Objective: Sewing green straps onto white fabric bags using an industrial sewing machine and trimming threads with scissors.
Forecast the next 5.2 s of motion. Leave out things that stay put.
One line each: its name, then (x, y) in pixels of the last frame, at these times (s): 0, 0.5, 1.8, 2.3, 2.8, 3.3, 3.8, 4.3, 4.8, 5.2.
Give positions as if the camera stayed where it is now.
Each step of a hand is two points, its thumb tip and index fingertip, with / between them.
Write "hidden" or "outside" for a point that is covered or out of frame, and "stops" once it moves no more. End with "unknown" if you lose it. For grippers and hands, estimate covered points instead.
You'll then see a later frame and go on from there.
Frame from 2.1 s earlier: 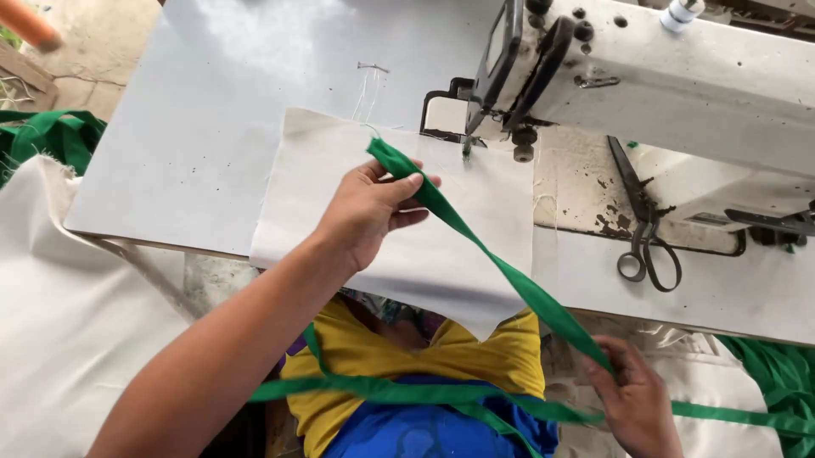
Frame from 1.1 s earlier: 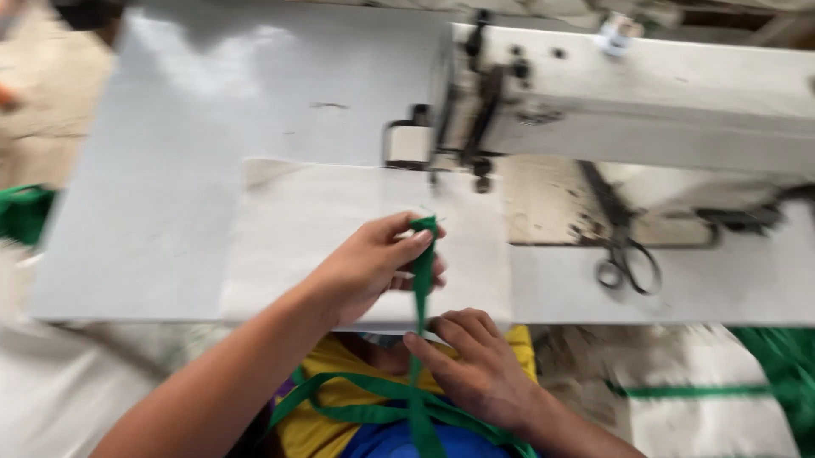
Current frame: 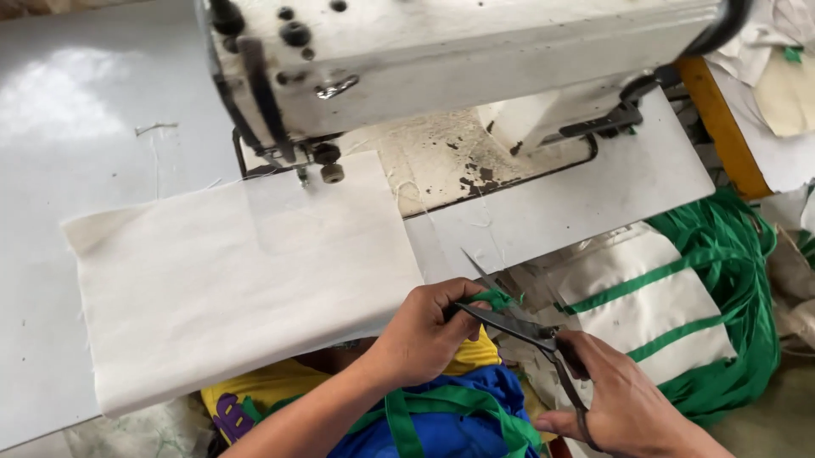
long green strap: (433, 399) (492, 406) (315, 404) (311, 319) (322, 300) stops
black metal scissors: (541, 337) (570, 366) (443, 151) stops
left hand: (485, 306)/(494, 316) (525, 334)/(525, 360) (308, 358)/(308, 362) (291, 203)/(285, 204) (302, 227)/(297, 212) (306, 240)/(299, 203) stops
right hand: (535, 415)/(557, 350) (551, 431)/(570, 375) (569, 350)/(587, 323) (309, 353)/(300, 346) (328, 304)/(311, 289) (330, 304)/(311, 288) (329, 309)/(317, 292) (330, 306)/(313, 279) (338, 314)/(321, 285) (335, 319)/(324, 296)

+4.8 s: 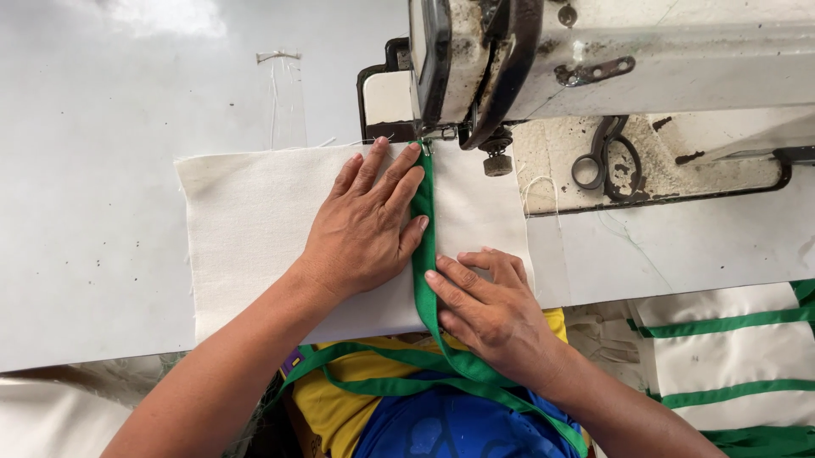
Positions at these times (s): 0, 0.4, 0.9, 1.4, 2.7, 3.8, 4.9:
long green strap: (425, 286) (425, 286) (424, 286) (426, 291) (430, 296) (446, 370) (443, 346)
white fabric bag panel: (357, 242) (356, 242) (357, 242) (345, 236) (353, 234) (361, 269) (360, 253)
left hand: (421, 220)/(420, 171) (423, 223)/(420, 174) (421, 220)/(419, 176) (425, 226)/(424, 174) (426, 216)/(423, 164) (453, 399)/(423, 393) (432, 294)/(428, 238)
right hand: (438, 308)/(429, 275) (437, 315)/(430, 288) (436, 318)/(431, 292) (436, 318)/(431, 292) (427, 344)/(424, 292) (461, 391)/(457, 370) (452, 365)/(439, 355)

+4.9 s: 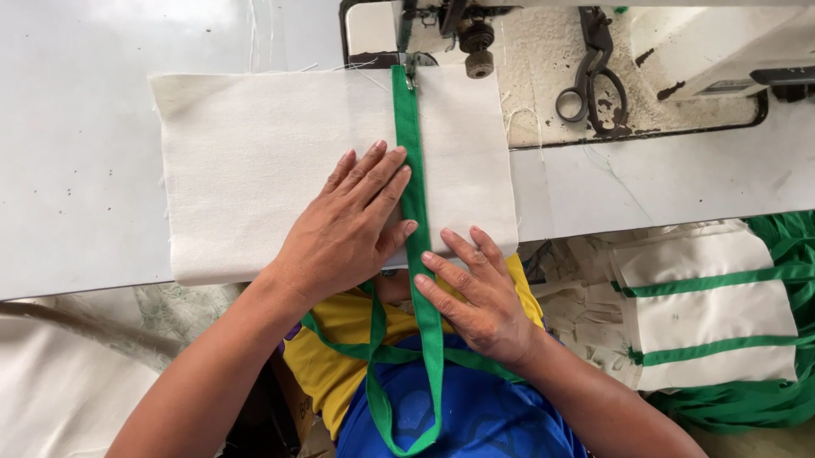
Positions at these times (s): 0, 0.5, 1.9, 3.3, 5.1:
long green strap: (423, 274) (423, 263) (412, 176) (410, 192) (409, 135)
white fabric bag panel: (337, 176) (338, 168) (317, 121) (330, 131) (303, 50)
left hand: (412, 224)/(407, 167) (420, 231)/(411, 170) (402, 115)/(391, 61) (415, 207)/(404, 135) (383, 74)/(399, 39)
right hand: (432, 291)/(419, 280) (445, 292)/(423, 279) (421, 166)/(409, 152) (427, 275)/(414, 262) (431, 158)/(413, 133)

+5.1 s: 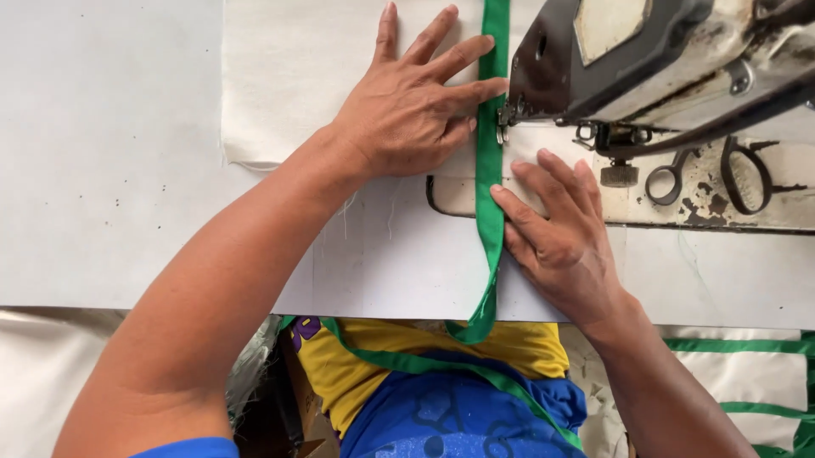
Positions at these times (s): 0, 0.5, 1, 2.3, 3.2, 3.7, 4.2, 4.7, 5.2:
long green strap: (490, 191) (489, 180) (521, 148) (490, 144) (529, 102) (448, 159) (475, 176) (482, 185) (479, 190)
white fabric bag panel: (395, 83) (363, 121) (334, 156) (369, 220) (427, 229) (464, 235) (536, 225) (537, 228) (538, 219)
right hand: (508, 218)/(495, 190) (451, 325)/(488, 278) (676, 199)/(640, 161) (514, 212)/(519, 153) (625, 345)/(638, 336) (636, 48)/(667, 54) (515, 191)/(516, 149) (604, 114)/(627, 118) (612, 141)/(648, 104)

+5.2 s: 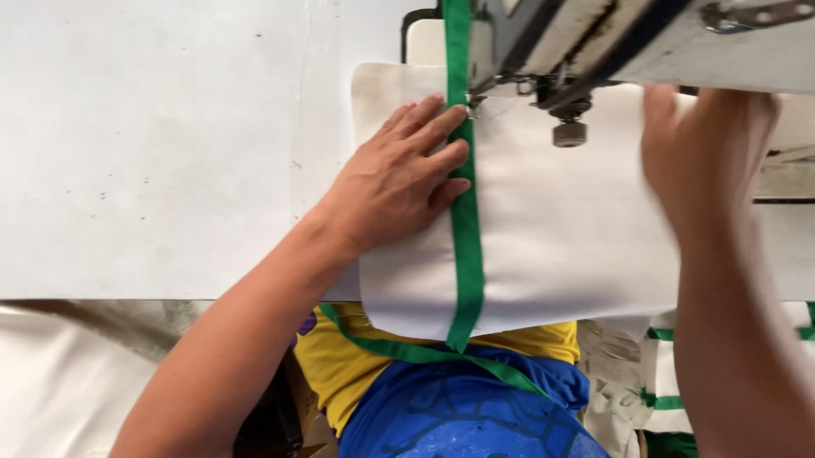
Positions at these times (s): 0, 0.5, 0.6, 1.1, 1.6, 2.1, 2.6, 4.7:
long green strap: (463, 178) (464, 184) (462, 186) (462, 192) (462, 179) (462, 147) (462, 148) (76, 270)
white fabric bag panel: (522, 204) (521, 202) (517, 196) (512, 196) (509, 191) (510, 160) (508, 164) (104, 207)
black metal scissors: (718, 172) (718, 172) (718, 172) (718, 172) (718, 172) (718, 172) (718, 172) (567, 316)
left hand: (466, 181)/(453, 160) (466, 180)/(459, 156) (466, 183)/(459, 157) (467, 177)/(465, 144) (467, 250)/(465, 204) (468, 160)/(461, 113) (459, 271)/(455, 238) (306, 242)/(243, 176)
right hand: (592, 125)/(623, 85) (474, 261)/(471, 223) (475, 262)/(472, 226) (473, 252)/(470, 220) (474, 275)/(471, 250) (475, 187)/(471, 156) (470, 290)/(469, 256) (580, 356)/(551, 356)

